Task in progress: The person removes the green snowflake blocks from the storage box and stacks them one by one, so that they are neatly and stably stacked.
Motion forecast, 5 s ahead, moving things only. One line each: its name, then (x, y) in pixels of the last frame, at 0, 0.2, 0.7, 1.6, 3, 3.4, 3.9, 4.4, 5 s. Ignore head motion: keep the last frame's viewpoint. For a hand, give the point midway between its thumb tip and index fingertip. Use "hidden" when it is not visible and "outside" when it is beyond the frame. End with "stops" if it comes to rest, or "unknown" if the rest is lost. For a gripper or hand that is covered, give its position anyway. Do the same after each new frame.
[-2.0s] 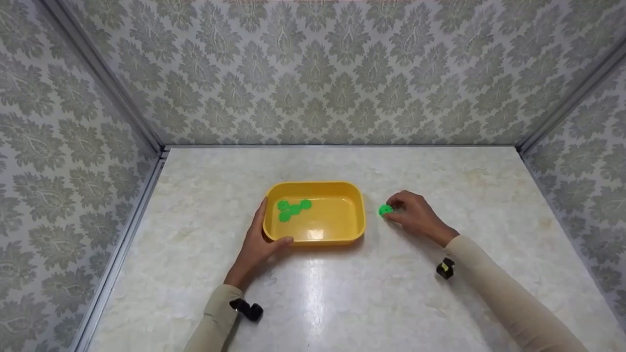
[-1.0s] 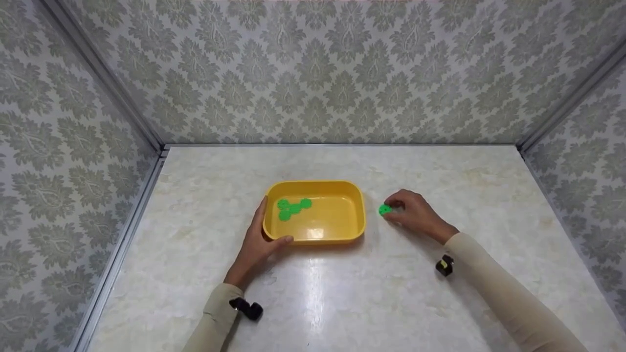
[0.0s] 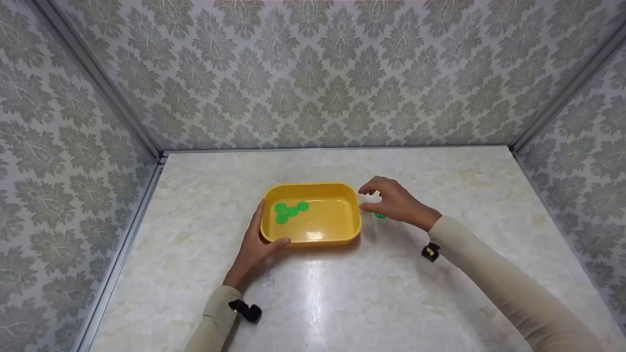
green snowflake block: (303, 206) (303, 206) (303, 206) (303, 206) (304, 213) (307, 213) (310, 210) (314, 211) (326, 209)
right hand: (352, 199) (343, 199) (322, 194) (298, 196) (299, 214) (302, 215) (305, 210) (310, 212) (320, 210)

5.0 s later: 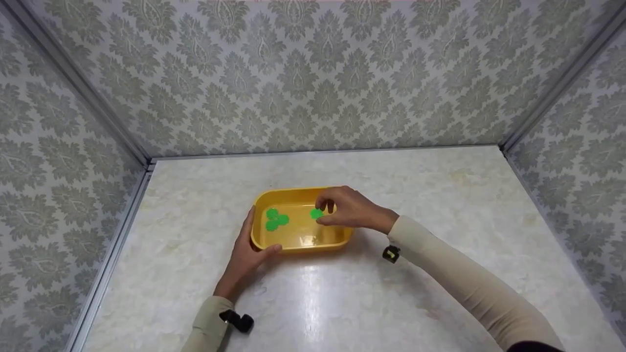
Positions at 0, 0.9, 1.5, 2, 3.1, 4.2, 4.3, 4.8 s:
green snowflake block: (317, 214) (337, 207) (352, 203) (367, 206) (373, 213) stops
right hand: (311, 216) (331, 208) (345, 205) (360, 208) (367, 214) (366, 209) (366, 206) (354, 200)

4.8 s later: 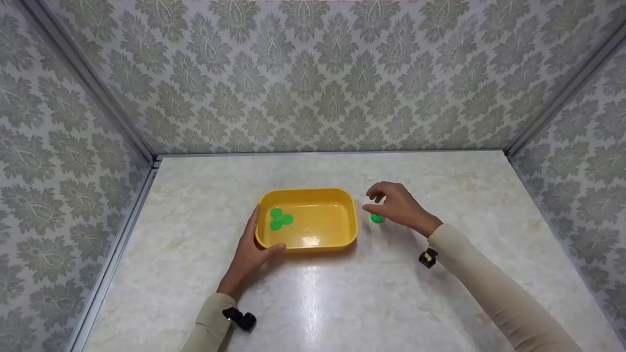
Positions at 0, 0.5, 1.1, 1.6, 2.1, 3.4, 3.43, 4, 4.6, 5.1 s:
right hand: (358, 201) (340, 202) (321, 206) (307, 211) (295, 217) (282, 222) stops

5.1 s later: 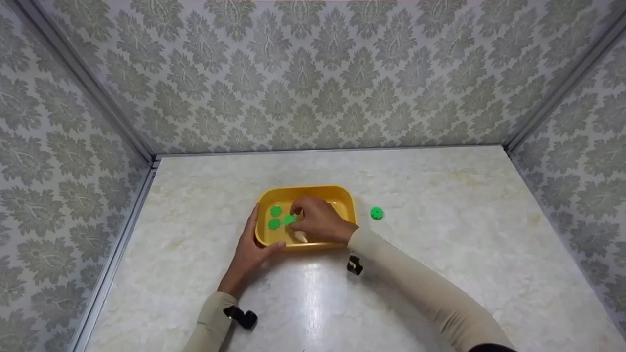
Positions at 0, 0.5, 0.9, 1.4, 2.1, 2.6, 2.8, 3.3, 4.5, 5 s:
green snowflake block: (291, 220) (300, 218) (308, 217) (321, 210) (340, 205) (349, 203) (352, 202) (362, 201) (377, 209) (377, 211)
right hand: (284, 220) (294, 218) (304, 217) (315, 212) (333, 205) (342, 203) (346, 202) (355, 201) (371, 210) (371, 211)

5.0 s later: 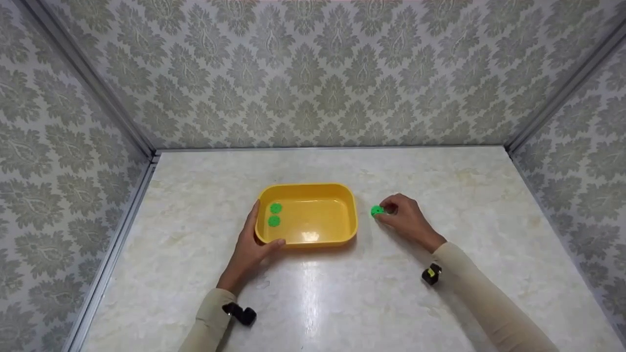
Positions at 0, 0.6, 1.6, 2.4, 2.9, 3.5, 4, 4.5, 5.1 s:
right hand: (372, 210) (371, 209) (371, 201) (344, 199) (322, 200) (302, 209) (291, 215) (278, 219) (273, 224)

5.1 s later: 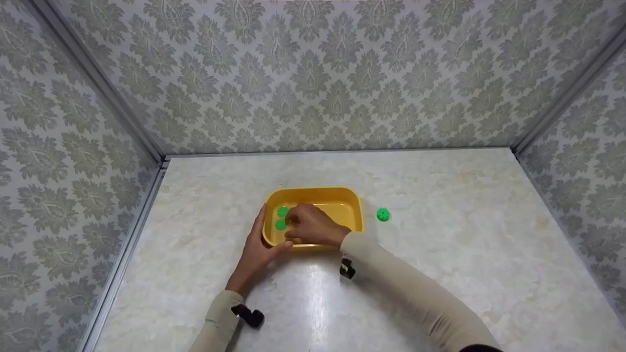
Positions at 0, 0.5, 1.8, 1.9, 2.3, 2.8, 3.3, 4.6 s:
green snowflake block: (281, 224) (281, 224) (283, 228) (284, 226) (295, 219) (309, 215) (318, 209) (352, 203)
right hand: (280, 227) (281, 227) (279, 230) (280, 228) (288, 219) (304, 215) (311, 210) (344, 204)

